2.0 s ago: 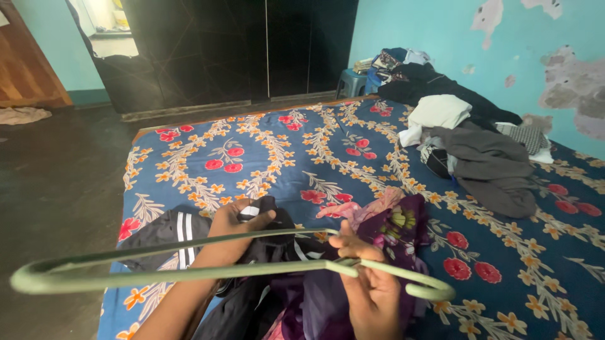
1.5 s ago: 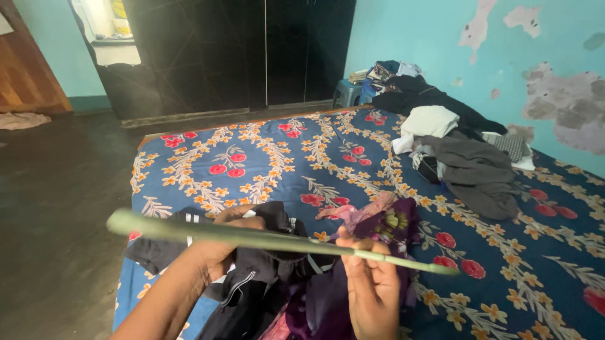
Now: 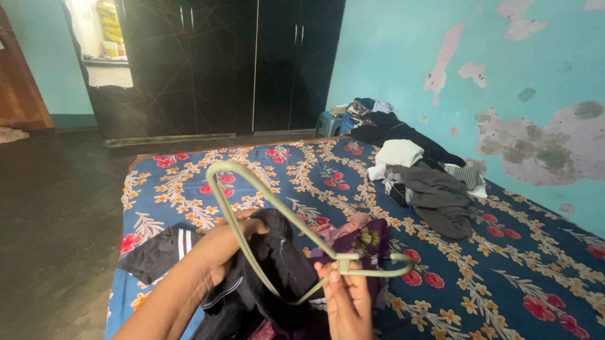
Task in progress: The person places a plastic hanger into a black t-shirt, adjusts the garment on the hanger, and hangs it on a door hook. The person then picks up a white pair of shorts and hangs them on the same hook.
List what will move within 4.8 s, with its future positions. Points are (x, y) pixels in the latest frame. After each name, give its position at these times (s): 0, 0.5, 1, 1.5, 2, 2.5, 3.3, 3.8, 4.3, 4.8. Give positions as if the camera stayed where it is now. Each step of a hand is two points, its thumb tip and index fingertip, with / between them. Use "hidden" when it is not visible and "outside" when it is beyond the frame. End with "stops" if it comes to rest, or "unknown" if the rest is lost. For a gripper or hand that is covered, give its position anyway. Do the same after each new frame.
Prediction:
pale green plastic hanger: (321, 245) (337, 259) (340, 263) (340, 273) (331, 284) (322, 284) (312, 290) (312, 255) (312, 259) (322, 259)
black pants with white stripes: (263, 279) (266, 283) (271, 281) (270, 289) (270, 299) (274, 302) (272, 319) (275, 318) (287, 318) (288, 322)
left hand: (266, 228)/(264, 228) (244, 210)/(251, 217) (234, 190)/(256, 216) (245, 203)/(249, 216) (241, 209)/(239, 217) (260, 229)/(248, 227) (254, 282)/(249, 271) (233, 270)/(223, 264) (235, 276)/(225, 267) (246, 276)/(234, 272)
right hand: (334, 274)/(332, 264) (358, 281)/(357, 269) (365, 284)/(366, 273) (358, 298)/(358, 291) (355, 300)/(352, 305) (339, 297)/(340, 308) (326, 295)/(327, 295) (349, 292)/(346, 260) (376, 282)/(377, 275) (365, 284)/(378, 256)

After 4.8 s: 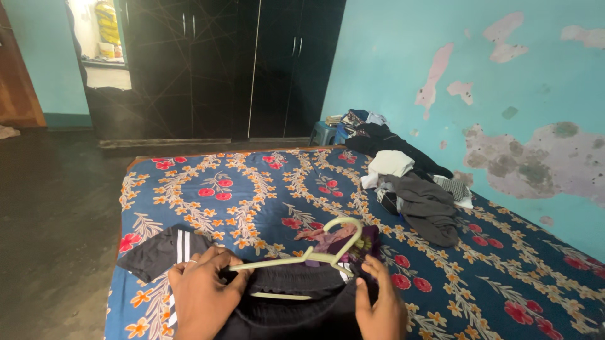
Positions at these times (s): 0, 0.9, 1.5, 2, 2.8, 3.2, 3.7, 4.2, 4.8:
pale green plastic hanger: (320, 257) (324, 261) (327, 262) (326, 266) (319, 266) (324, 264) (325, 265) (303, 252) (293, 253)
black pants with white stripes: (288, 314) (285, 317) (290, 319) (298, 322) (294, 324) (290, 322) (294, 326) (286, 326) outside
left hand: (251, 270)/(239, 267) (230, 274)/(233, 249) (244, 262)/(249, 243) (267, 267)/(271, 255) (270, 282)/(264, 267) (240, 280)/(254, 255) (256, 279)/(249, 260) (235, 285)/(224, 271) (222, 299)/(204, 280)
right hand: (359, 281)/(371, 255) (349, 281)/(353, 275) (351, 282)/(355, 274) (352, 286)/(355, 275) (346, 286)/(349, 278) (348, 285)/(352, 276) (351, 286)/(355, 277) (354, 285)/(366, 262) (342, 275)/(348, 262)

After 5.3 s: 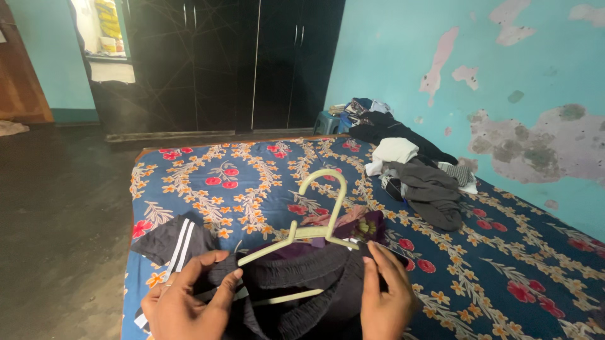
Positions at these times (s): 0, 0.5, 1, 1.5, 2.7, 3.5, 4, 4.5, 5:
pale green plastic hanger: (311, 232) (315, 232) (333, 259) (323, 257) (335, 255) (345, 254) (336, 278) (330, 264) (314, 219)
black pants with white stripes: (293, 316) (297, 324) (304, 333) (304, 337) (307, 337) (299, 325) (299, 328) (301, 336) (277, 327)
left hand: (242, 276)/(224, 264) (245, 287)/(221, 267) (250, 300)/(229, 273) (244, 301)/(223, 278) (251, 297)/(232, 274) (234, 293)/(231, 267) (232, 284)/(227, 276) (230, 300)/(231, 256) (221, 262)/(218, 237)
right hand: (369, 260)/(375, 244) (376, 276)/(381, 262) (380, 279)/(382, 257) (389, 281)/(385, 268) (378, 285)/(386, 268) (384, 291)/(394, 286) (370, 298)/(385, 293) (368, 288)/(383, 283) (354, 248)/(372, 231)

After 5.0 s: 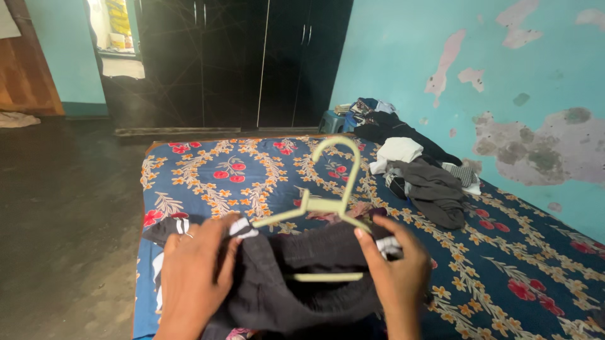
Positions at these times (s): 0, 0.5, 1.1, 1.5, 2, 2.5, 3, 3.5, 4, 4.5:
pale green plastic hanger: (324, 205) (326, 152) (318, 174) (317, 185) (318, 197) (320, 190) (326, 184) (325, 194) (316, 179) (347, 205)
black pants with white stripes: (288, 302) (293, 268) (301, 301) (295, 313) (298, 317) (297, 312) (303, 301) (303, 307) (306, 304) (308, 314)
left hand: (238, 241)/(235, 217) (231, 190)/(219, 173) (220, 215)/(204, 193) (215, 231)/(206, 213) (228, 241)/(214, 231) (231, 240)/(214, 225) (233, 235)/(215, 220) (227, 242)/(210, 225) (227, 238)/(207, 229) (252, 245)/(234, 231)
right hand: (361, 234)/(379, 219) (383, 199)/(393, 185) (397, 231)/(415, 225) (400, 238)/(411, 222) (416, 236)/(418, 225) (418, 237)/(416, 228) (430, 245)/(451, 233) (427, 250)/(453, 235) (426, 248)/(437, 248) (425, 239)/(431, 221)

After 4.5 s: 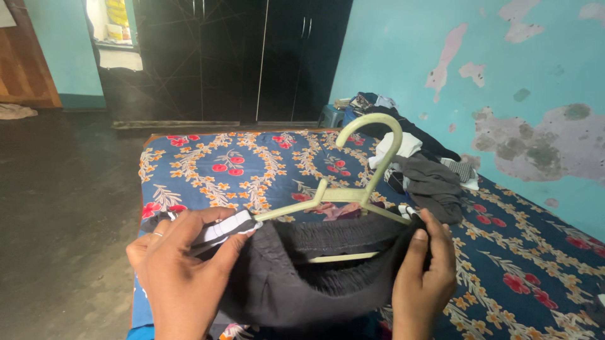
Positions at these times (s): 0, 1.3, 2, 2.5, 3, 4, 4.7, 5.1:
pale green plastic hanger: (342, 195) (341, 204) (357, 198) (366, 195) (354, 199) (337, 193) (336, 198) (337, 199)
black pants with white stripes: (302, 302) (303, 317) (307, 306) (312, 314) (317, 317) (306, 313) (304, 318) (310, 320)
left hand: (247, 234)/(229, 220) (235, 224)/(229, 219) (245, 225)/(237, 200) (247, 224)/(235, 201) (243, 230)/(233, 210) (230, 232)/(211, 217) stops
right hand: (420, 230)/(426, 212) (403, 241)/(420, 228) (414, 242)/(434, 234) (424, 244)/(442, 235) (408, 243)/(424, 231) (400, 240)/(415, 225) (401, 244)/(413, 230) (401, 245)/(415, 232)

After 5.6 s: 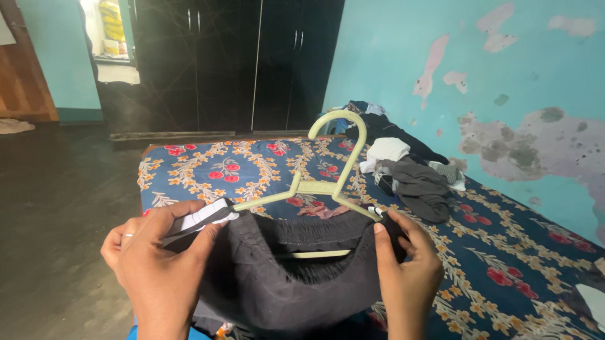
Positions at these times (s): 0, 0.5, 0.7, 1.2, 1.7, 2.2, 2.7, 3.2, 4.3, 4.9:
pale green plastic hanger: (316, 188) (295, 177) (288, 167) (273, 72) outside outside outside outside outside outside
black pants with white stripes: (288, 295) (267, 299) (256, 286) (239, 241) (220, 196) (159, 128) (130, 80) (98, 48) outside outside
left hand: (217, 223)/(197, 212) (182, 221)/(157, 209) (170, 207)/(143, 195) (150, 115)/(126, 96) outside outside outside (41, 4)/outside outside outside
right hand: (381, 227)/(393, 213) (367, 213)/(380, 200) (356, 210)/(379, 195) (360, 145)/(377, 136) (409, 2)/outside outside (263, 0)/outside (213, 6)/outside outside outside

